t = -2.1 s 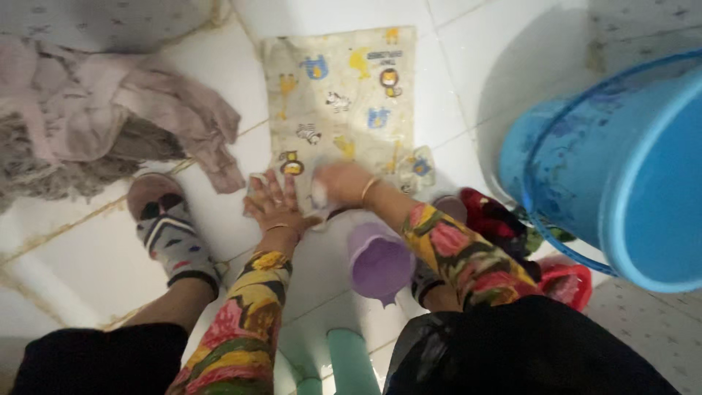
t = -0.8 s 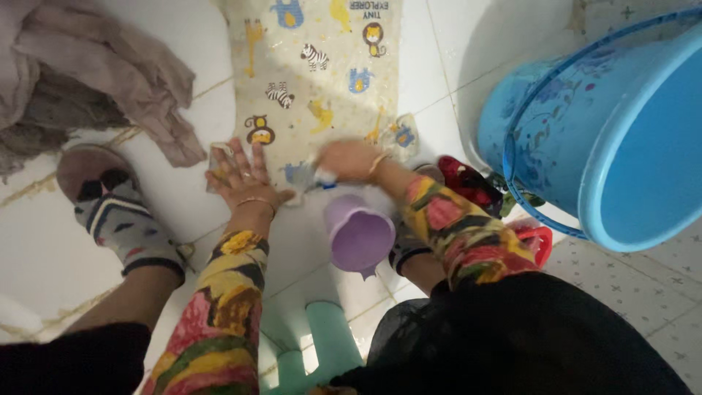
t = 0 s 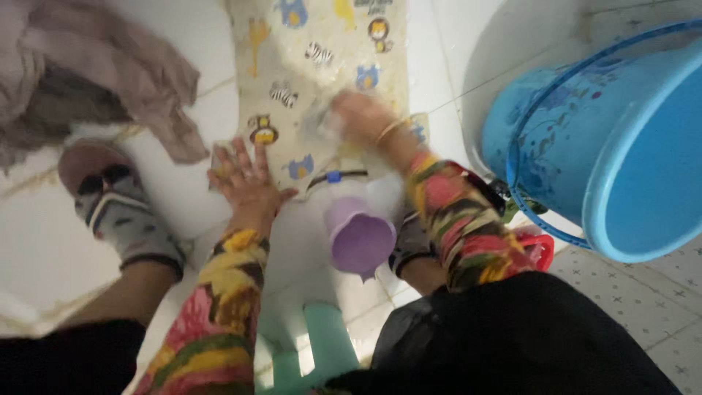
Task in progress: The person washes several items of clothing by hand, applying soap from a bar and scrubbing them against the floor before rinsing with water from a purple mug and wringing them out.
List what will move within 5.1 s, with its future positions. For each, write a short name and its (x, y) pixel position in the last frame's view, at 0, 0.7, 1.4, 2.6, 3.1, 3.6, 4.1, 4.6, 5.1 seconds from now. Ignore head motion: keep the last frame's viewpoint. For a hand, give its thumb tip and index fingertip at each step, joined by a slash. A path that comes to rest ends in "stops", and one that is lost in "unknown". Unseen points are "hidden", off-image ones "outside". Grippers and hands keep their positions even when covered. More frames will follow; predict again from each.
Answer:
cream animal-print baby shirt: (320, 86) (321, 85) (321, 221) (436, 320) (431, 285) (494, 336) (534, 369) (534, 369) hidden
grey-white wrapped soap bar: (320, 118) (437, 19) (454, 98) stops
pale pink baby pants: (99, 60) (99, 60) (99, 60) (99, 60) (99, 60) (99, 60) (33, 24) (116, 40) (460, 77)
left hand: (297, 194)/(258, 142) (284, 184)/(256, 144) (274, 150)/(299, 136) (470, 299)/(439, 289) (402, 234)/(416, 217) (222, 153)/(212, 145) outside outside unknown
right hand: (344, 121)/(332, 104) (433, 48)/(445, 24) (339, 188)/(324, 180) (380, 178)/(342, 182) (408, 177)/(397, 140) (560, 342)/(575, 292) outside/(514, 377) outside/(502, 355) outside

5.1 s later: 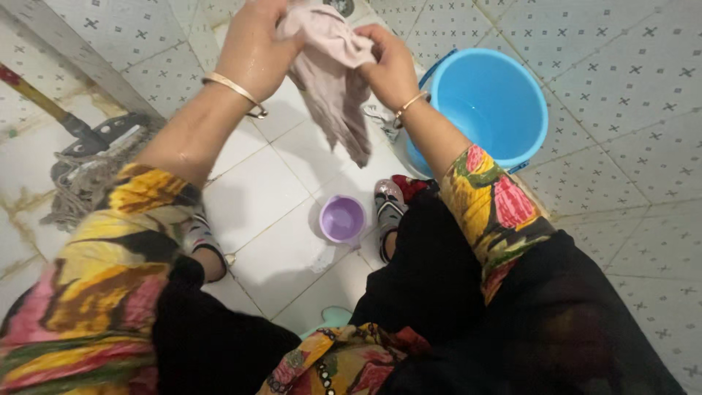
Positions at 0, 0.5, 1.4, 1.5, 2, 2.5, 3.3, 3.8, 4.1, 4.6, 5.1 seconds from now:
pale pink baby pants: (331, 66) (318, 99) (321, 107) (319, 106) (327, 108) (302, 102) (312, 67) (296, 141) (290, 174) stops
purple plastic mug: (342, 218) (342, 218) (342, 218) (342, 218) (342, 218) (342, 218) (342, 218) (342, 218) (328, 227) (318, 233) (407, 123)
left hand: (302, 37)/(299, 23) (285, 88)/(266, 80) (273, 116)/(266, 98) (265, 107)/(259, 80) (265, 133)/(264, 109) (238, 85)/(220, 68) (249, 25)/(243, 24) (231, 165)/(232, 154) (225, 184)/(222, 182) (232, 188)/(229, 180) (233, 203)/(235, 196)
right hand: (355, 64)/(350, 38) (354, 57)/(340, 57) (321, 78)/(321, 68) (333, 71)/(334, 61) (337, 74)/(335, 58) (355, 59)/(358, 64) (360, 31)/(367, 17) (351, 201)/(339, 190) (362, 252)/(335, 238) (311, 225)/(315, 217) (397, 87)/(397, 93)

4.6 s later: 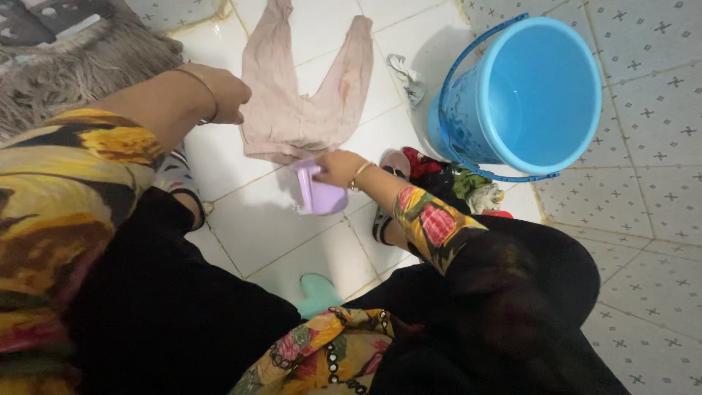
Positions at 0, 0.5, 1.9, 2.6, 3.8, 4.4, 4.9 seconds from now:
grey-white wrapped soap bar: (407, 79) (407, 79) (407, 79) (407, 79) (295, 150) (356, 87) (349, 73)
purple plastic mug: (321, 188) (465, 78) outside (320, 121) (301, 159) stops
left hand: (238, 121)/(233, 109) (235, 139)/(238, 130) (290, 134)/(266, 99) (282, 130)/(272, 100) (294, 147)/(260, 114) (305, 159)/(260, 132) (298, 158)/(254, 133)
right hand: (318, 179)/(323, 171) (470, 36)/(460, 43) (479, 44)/(483, 39) (335, 140)/(330, 136) (311, 148)/(304, 137) (353, 108)/(343, 98) (347, 91)/(344, 79)

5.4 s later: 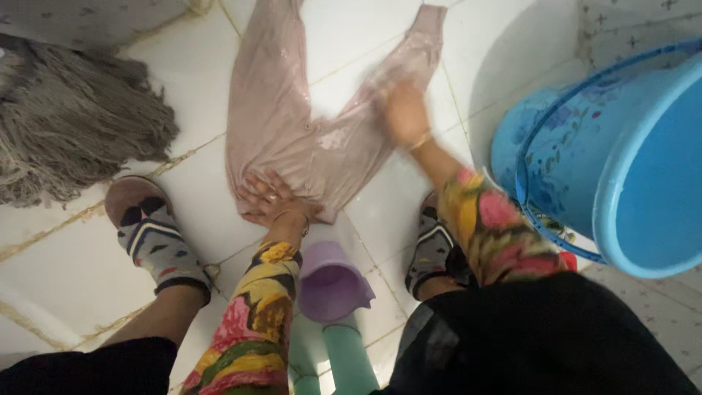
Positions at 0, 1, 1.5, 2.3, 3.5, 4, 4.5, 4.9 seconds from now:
grey-white wrapped soap bar: (378, 86) (233, 165) (243, 153) (252, 156) (423, 84) hidden hidden hidden
pale pink baby pants: (313, 143) (314, 141) (317, 128) (319, 125) (323, 139) (298, 97) (310, 165) (332, 220)
left hand: (325, 205)/(265, 168) (327, 203)/(273, 169) (328, 210)/(280, 170) (330, 208)/(275, 163) (329, 203)/(279, 164) (293, 107)/(296, 109) (252, 162)/(261, 164) (300, 207)/(313, 182)
right hand: (383, 110)/(381, 96) (264, 114)/(250, 105) (278, 161)/(267, 156) (276, 126)/(273, 119) (428, 86)/(436, 59) (336, 118)/(332, 93) (345, 165)/(341, 143) (340, 292)/(372, 235)

